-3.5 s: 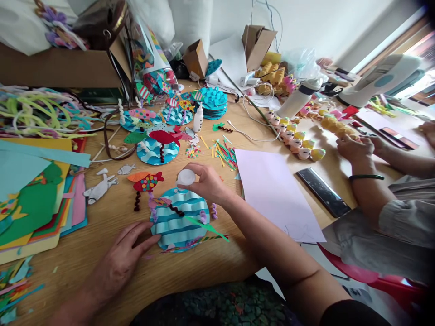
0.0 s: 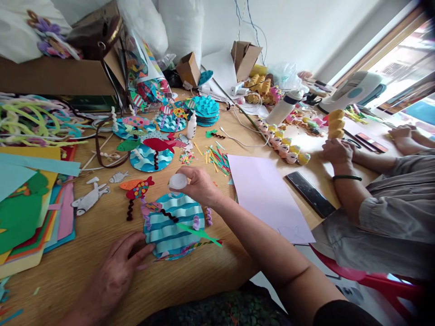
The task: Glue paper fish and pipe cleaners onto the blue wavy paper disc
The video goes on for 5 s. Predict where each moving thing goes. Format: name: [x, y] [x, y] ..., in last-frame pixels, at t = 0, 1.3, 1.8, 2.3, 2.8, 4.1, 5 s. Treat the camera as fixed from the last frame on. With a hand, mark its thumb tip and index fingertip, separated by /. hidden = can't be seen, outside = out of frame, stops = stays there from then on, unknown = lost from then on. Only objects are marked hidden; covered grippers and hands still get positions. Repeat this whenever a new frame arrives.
white glue bottle: [177, 183] [176, 185] [175, 182] [174, 183] [184, 178] [233, 163] [222, 142]
left hand: [138, 259]/[153, 247] [137, 259]/[152, 247] [137, 258]/[152, 247] [138, 259]/[153, 247] [137, 259]/[153, 247] [136, 252]/[144, 240] [128, 262]/[144, 247]
right hand: [167, 189]/[173, 185] [168, 193]/[171, 185] [166, 188]/[171, 184] [167, 189]/[173, 185] [174, 184]/[178, 179] [238, 162]/[241, 161] [222, 145]/[226, 143]

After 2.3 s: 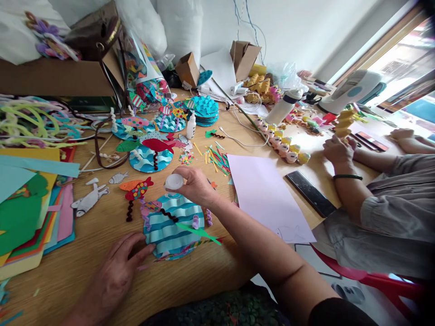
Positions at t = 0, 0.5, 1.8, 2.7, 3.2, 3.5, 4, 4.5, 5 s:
white glue bottle: [173, 184] [184, 178] [232, 163] [221, 142] stops
orange spotted paper fish on purple pipe cleaner: [208, 214] [208, 214] [208, 214] [208, 214] [208, 214] [208, 214] [208, 214] [211, 202] hidden
left hand: [138, 260]/[152, 248] [137, 260]/[153, 248] [135, 254]/[144, 241] [128, 263]/[144, 248] [121, 227]/[126, 214] [126, 212]/[131, 199] [118, 223]/[125, 209] [120, 231]/[128, 217] [185, 197]/[182, 187]
right hand: [167, 189]/[172, 185] [173, 185]/[177, 179] [237, 162]/[240, 161] [222, 145]/[225, 143] [186, 171]/[185, 170] [150, 179]/[150, 185] [209, 191]/[213, 196] [211, 199]/[212, 204] [185, 175]/[188, 178]

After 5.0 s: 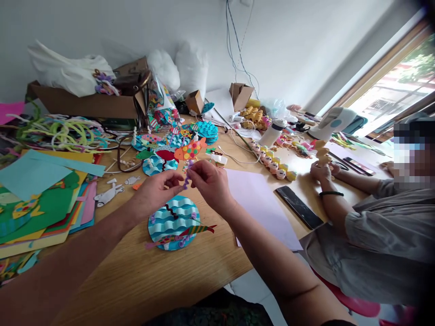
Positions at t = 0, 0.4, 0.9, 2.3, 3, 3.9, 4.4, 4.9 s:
orange spotted paper fish on purple pipe cleaner: [190, 151] [192, 151] [199, 178] [189, 167] [186, 169] [170, 180] [176, 178] [175, 185]
left hand: [187, 186]/[185, 182] [190, 186]/[185, 183] [189, 193]/[184, 186] [186, 195]/[182, 199] [141, 202]/[139, 203] [135, 219]/[136, 217] [136, 221]/[137, 217] [153, 234]/[154, 231]
right hand: [188, 171]/[190, 175] [188, 173]/[188, 174] [180, 191]/[182, 195] [182, 189]/[184, 192] [182, 190]/[181, 192] [176, 197]/[176, 196] stops

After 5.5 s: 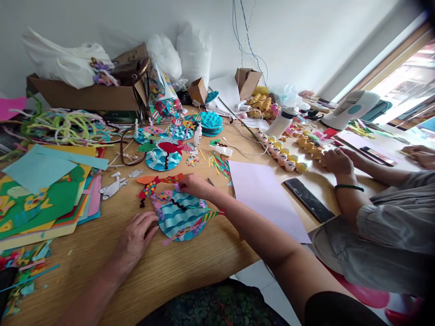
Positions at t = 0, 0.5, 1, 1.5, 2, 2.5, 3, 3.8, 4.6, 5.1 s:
orange spotted paper fish on purple pipe cleaner: [173, 179] [167, 172] [170, 175] [174, 177] [179, 179] [179, 178] [175, 179] stops
red spotted paper fish on dark pipe cleaner: [149, 189] [149, 189] [149, 189] [149, 189] [149, 189] [149, 189] [149, 189] [148, 191] [156, 204] [155, 205]
left hand: [159, 225]/[160, 221] [160, 224]/[161, 220] [159, 224]/[161, 219] [159, 224]/[162, 218] [159, 224]/[161, 219] [157, 224]/[160, 220] [135, 200]/[134, 190] [150, 183]/[153, 180] [153, 203]/[160, 192] [158, 205]/[164, 192]

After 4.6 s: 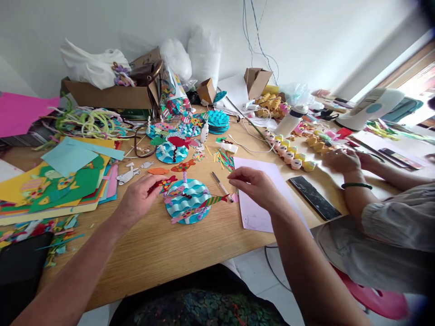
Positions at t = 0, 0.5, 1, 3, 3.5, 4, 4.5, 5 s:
red spotted paper fish on dark pipe cleaner: [165, 184] [164, 185] [164, 184] [173, 195] [165, 197] [173, 188] stops
left hand: [162, 187]/[168, 179] [167, 188]/[172, 179] [166, 190]/[165, 177] [171, 203]/[171, 208] [170, 204]/[171, 206] [168, 207]/[170, 199] [169, 205]/[166, 189] [162, 216]/[170, 211]
right hand: [227, 182]/[226, 184] [178, 193]/[175, 194] [170, 216]/[168, 204] [196, 183]/[191, 185] [195, 184]/[192, 185] [191, 185]/[191, 186] [192, 185]/[193, 187] [195, 183]/[193, 185]

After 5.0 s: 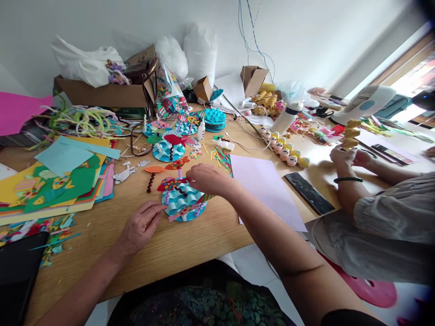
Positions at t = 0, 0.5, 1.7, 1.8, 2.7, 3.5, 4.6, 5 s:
left hand: [159, 213]/[167, 208] [161, 185]/[164, 181] [174, 178]/[178, 174] [166, 175]/[172, 172] [163, 188]/[162, 189] [168, 191]/[169, 191] [153, 212]/[165, 207] [150, 210]/[159, 206]
right hand: [191, 180]/[190, 183] [193, 175]/[191, 180] [187, 175]/[181, 177] [188, 174]/[182, 177] [193, 179]/[189, 182] [189, 182]/[189, 183] [181, 186]/[188, 183] [190, 180]/[189, 180]

